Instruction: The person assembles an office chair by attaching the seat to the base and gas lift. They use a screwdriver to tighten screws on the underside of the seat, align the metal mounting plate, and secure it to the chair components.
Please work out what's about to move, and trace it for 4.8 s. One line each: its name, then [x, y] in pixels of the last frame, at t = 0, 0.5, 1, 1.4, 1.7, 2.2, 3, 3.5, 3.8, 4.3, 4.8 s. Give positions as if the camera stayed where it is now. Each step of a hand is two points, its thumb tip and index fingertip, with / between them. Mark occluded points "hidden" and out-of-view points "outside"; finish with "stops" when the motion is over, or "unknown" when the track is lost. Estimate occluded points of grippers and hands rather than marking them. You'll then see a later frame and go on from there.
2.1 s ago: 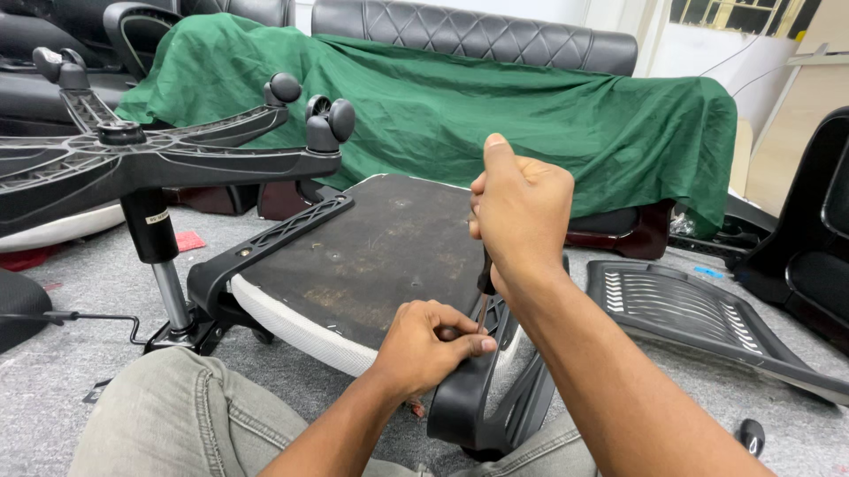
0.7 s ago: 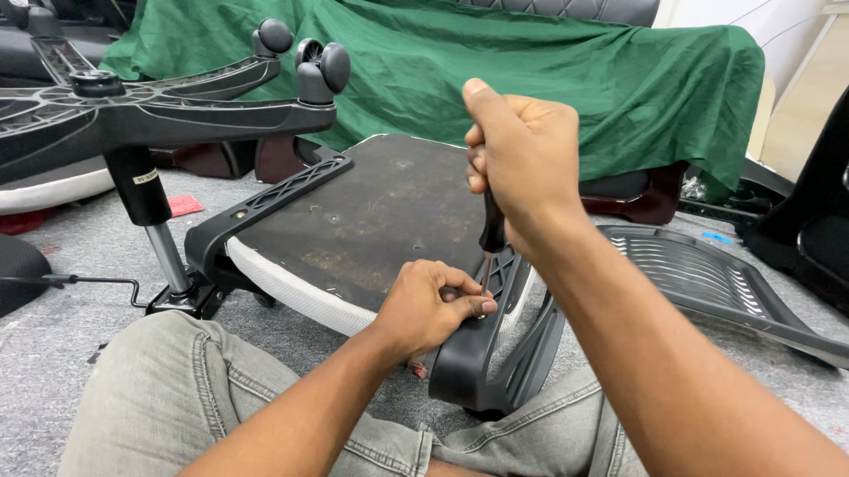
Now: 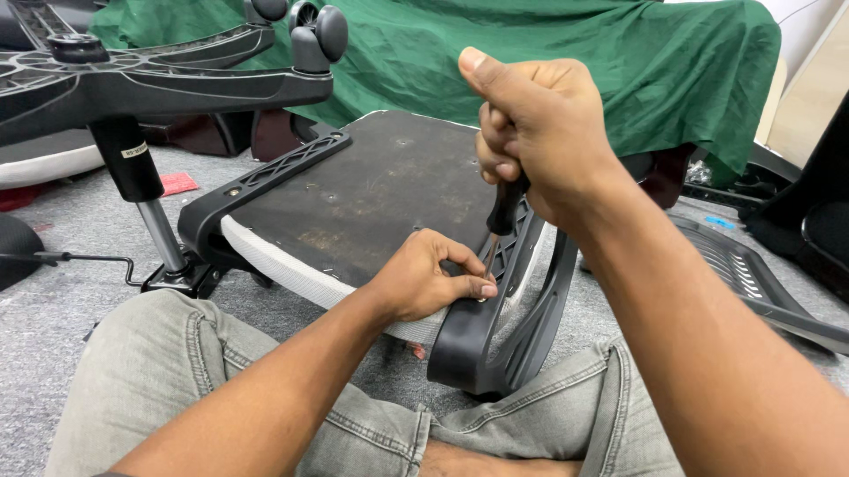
black-handled screwdriver: [503, 216] [495, 199] [508, 204] [510, 212] [500, 199] [507, 207] [508, 212] [517, 211] [509, 205] [524, 191] [555, 173]
left hand: [491, 293]/[490, 284] [491, 290]/[490, 281] [484, 277]/[490, 270] [487, 280]/[491, 278] [488, 281]/[493, 282] [488, 281]/[493, 282] [488, 281]/[496, 286] [489, 280]/[500, 283] [489, 283]/[496, 287] [492, 273]/[498, 272] [500, 248]/[501, 248]
right hand: [475, 51]/[523, 134] [445, 73]/[477, 112] [487, 47]/[529, 105] [533, 34]/[516, 106] [462, 63]/[473, 106] [485, 54]/[523, 120] [492, 61]/[538, 124] [539, 45]/[528, 105] [488, 63]/[499, 118] [570, 22]/[527, 109] [600, 26]/[566, 95]

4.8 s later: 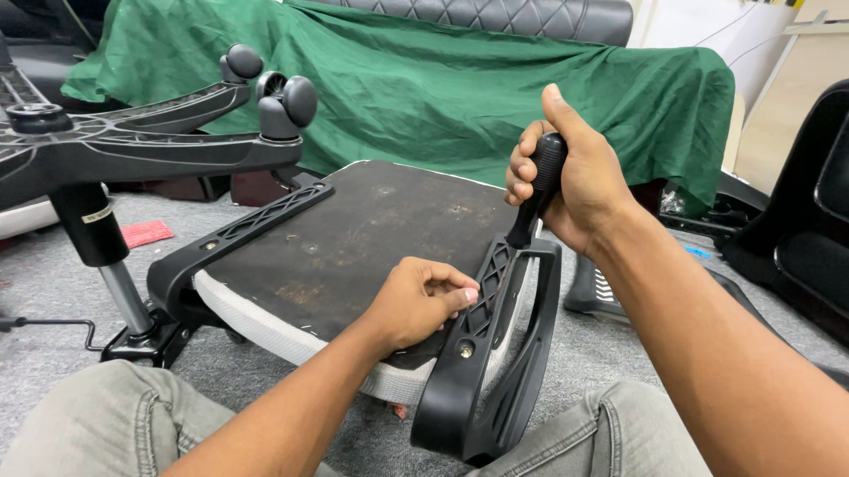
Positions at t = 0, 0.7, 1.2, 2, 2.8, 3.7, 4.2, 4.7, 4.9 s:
black-handled screwdriver: [525, 223] [570, 204] [567, 175] [551, 174] [535, 177] [543, 174] [537, 174] [536, 175] [544, 176]
left hand: [477, 296]/[479, 294] [497, 261]/[500, 252] [516, 249]/[523, 228] [523, 239]/[527, 233] [523, 237]/[522, 233] [513, 238]/[525, 233] [518, 240]/[526, 235] stops
right hand: [559, 84]/[531, 147] [596, 92]/[582, 133] [589, 82]/[575, 109] [545, 100]/[563, 117] [528, 110]/[531, 107] [531, 139]/[575, 144] [526, 145]/[560, 145] [537, 150]/[553, 151] [535, 151]/[564, 154]

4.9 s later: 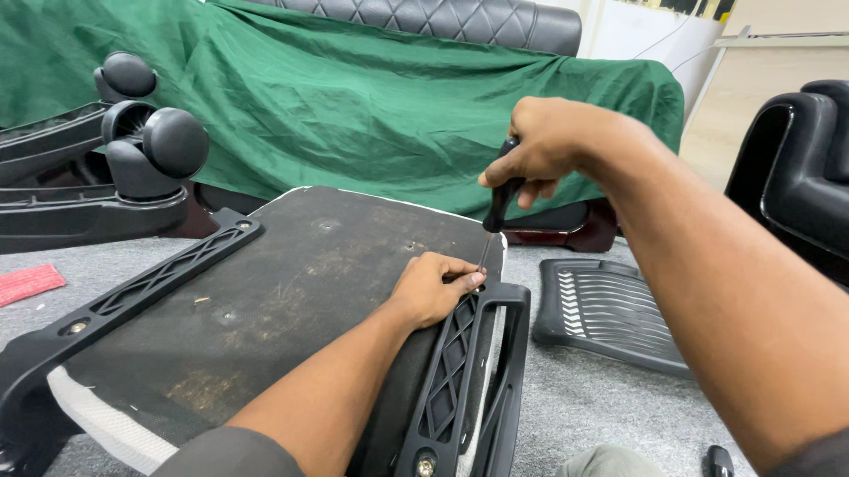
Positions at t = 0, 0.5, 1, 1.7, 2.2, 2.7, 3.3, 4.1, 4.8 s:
black-handled screwdriver: [496, 213] [486, 210] [492, 219] [482, 215] [480, 223] [486, 222] [547, 207] [517, 353] [521, 345]
chair seat with armrests: [302, 318] [302, 318] [302, 318] [302, 318] [302, 318] [302, 318] [302, 318] [332, 327] [327, 337]
left hand: [479, 278]/[478, 272] [478, 273]/[478, 270] [482, 275]/[483, 269] [478, 273]/[483, 274] [473, 272]/[479, 276] [476, 276]/[479, 272] [411, 319]/[400, 283] [179, 354]/[109, 329] [194, 353]/[177, 386]
right hand: [484, 184]/[518, 187] [449, 165]/[447, 173] [468, 112]/[488, 157] [445, 132]/[480, 162] [465, 108]/[474, 150] [466, 126]/[476, 164] [518, 191]/[515, 211] [466, 320]/[487, 367] [471, 334]/[480, 354]

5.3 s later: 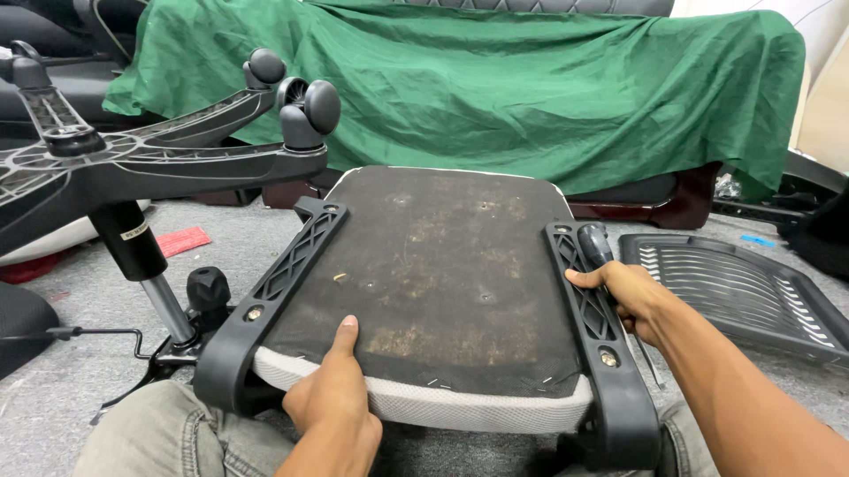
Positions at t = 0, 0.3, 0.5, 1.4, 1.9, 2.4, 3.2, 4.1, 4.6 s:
black-handled screwdriver: [613, 285] [613, 276] [613, 268] [620, 269] [614, 266] [566, 267] [503, 273] [392, 255] [334, 253]
left hand: [347, 323]/[349, 356] [357, 327]/[345, 374] [375, 330]/[330, 399] [374, 349]/[381, 384] [375, 334]/[368, 391] [411, 338]/[389, 292] [351, 296]/[326, 261] [179, 300]/[155, 301] [164, 291]/[117, 286]
right hand: [571, 279]/[578, 294] [572, 275]/[579, 290] [576, 269]/[582, 281] [586, 272]/[593, 291] [582, 269]/[592, 283] [551, 279]/[549, 259] [477, 285]/[488, 263] [367, 265]/[380, 250] [307, 262]/[317, 242]

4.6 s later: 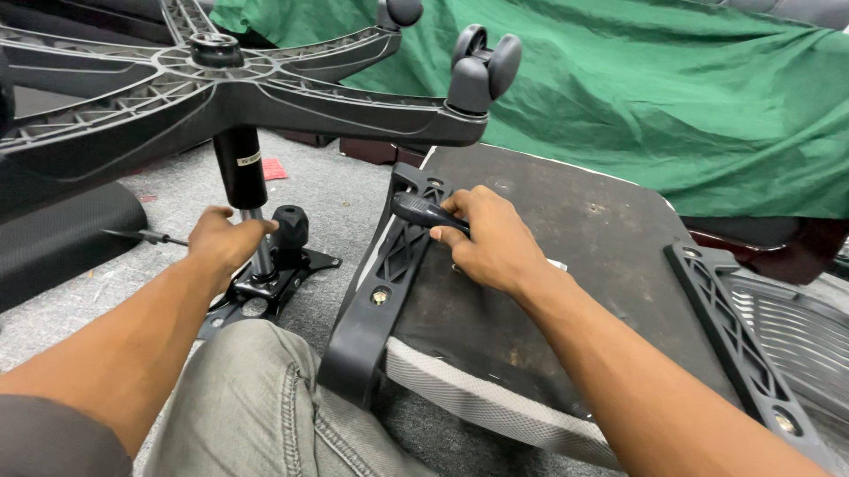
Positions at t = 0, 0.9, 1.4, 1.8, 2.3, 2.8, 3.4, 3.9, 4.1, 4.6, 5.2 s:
black-handled screwdriver: [458, 228] [433, 244] [431, 259] [530, 295] stops
wheeled chair base with gas lift and mounting plate: [239, 159] [230, 166] [231, 165] [229, 168] [232, 157] [232, 149] [267, 39] outside outside outside outside
left hand: [271, 227]/[227, 213] [273, 214]/[258, 216] [275, 211]/[270, 220] [277, 202]/[275, 212] [281, 207]/[276, 209] [274, 200]/[270, 202] [310, 119]/[304, 125] [368, 26]/[345, 50] [390, 5]/[370, 30] [541, 20]/[508, 57] [711, 102]/[672, 131]
right hand: [435, 233]/[445, 213] [442, 216]/[469, 202] [437, 214]/[465, 198] [360, 241]/[370, 220] [229, 198]/[262, 163] [234, 196]/[267, 166] [238, 61]/[248, 21] outside outside outside outside

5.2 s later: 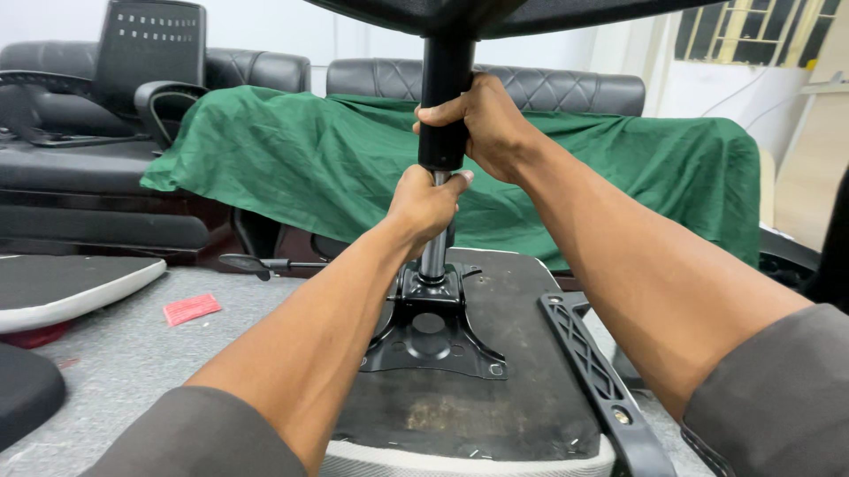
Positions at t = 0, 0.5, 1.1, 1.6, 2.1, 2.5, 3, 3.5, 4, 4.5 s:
wheeled chair base with gas lift and mounting plate: [444, 99] [483, 132] [489, 131] [483, 135] [482, 143] [476, 146] [470, 142] stops
left hand: [471, 176]/[454, 198] [504, 200]/[489, 216] [478, 251]/[457, 231] [446, 329]/[434, 314] [438, 338]/[424, 345] [433, 329]/[419, 331] [429, 316]/[418, 320] stops
right hand: [423, 112]/[424, 107] [462, 150]/[458, 140] [469, 142]/[476, 138] [489, 280]/[503, 254] [509, 338]/[513, 329] [503, 330]/[507, 322] [495, 318]/[498, 308] stops

